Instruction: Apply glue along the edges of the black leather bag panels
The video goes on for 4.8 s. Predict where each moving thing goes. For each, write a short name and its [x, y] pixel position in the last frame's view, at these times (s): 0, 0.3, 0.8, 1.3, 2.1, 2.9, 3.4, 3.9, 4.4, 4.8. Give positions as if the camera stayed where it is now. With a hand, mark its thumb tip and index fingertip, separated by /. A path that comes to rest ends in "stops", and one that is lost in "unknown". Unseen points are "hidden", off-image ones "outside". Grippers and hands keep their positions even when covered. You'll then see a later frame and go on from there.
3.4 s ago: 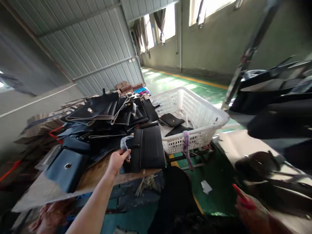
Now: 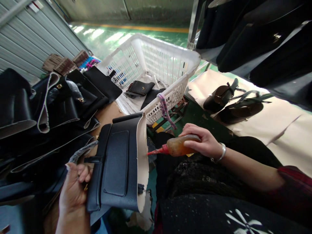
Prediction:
glue squeeze bottle with red nozzle: [180, 146] [178, 142] [180, 167] [179, 156] [181, 174] [181, 172] [205, 146] [192, 134] [178, 129] [182, 130]
black leather bag with plastic-wrapped handle: [117, 164] [118, 164] [118, 163] [118, 162] [120, 160] [117, 163] [114, 140] [112, 152] stops
right hand: [182, 143]/[179, 140] [180, 140]/[177, 137] [183, 165]/[179, 160] [181, 153]/[179, 149] [182, 166]/[180, 163] [186, 161]/[181, 160] [209, 139]/[200, 138] [197, 127]/[193, 126] [177, 125]/[176, 124] [182, 126]/[179, 126]

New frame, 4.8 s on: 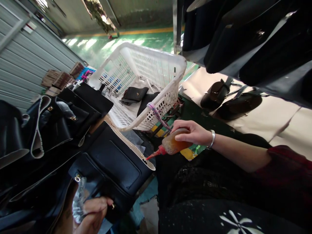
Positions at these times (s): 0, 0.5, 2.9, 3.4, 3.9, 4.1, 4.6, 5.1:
glue squeeze bottle with red nozzle: [175, 142] [175, 145] [186, 150] [181, 166] [162, 181] [160, 182] [153, 192] [167, 183]
black leather bag with plastic-wrapped handle: [111, 169] [113, 168] hidden hidden [125, 224] [125, 214] [121, 220] [103, 208]
left hand: [86, 218]/[97, 211] [95, 209]/[101, 209] unknown
right hand: [173, 139]/[172, 137] [176, 142]/[174, 140] [187, 144]/[184, 140] [179, 142]/[168, 148] [161, 161]/[151, 169] [159, 165]/[150, 172] [153, 169]/[145, 176] [170, 161]/[155, 162]

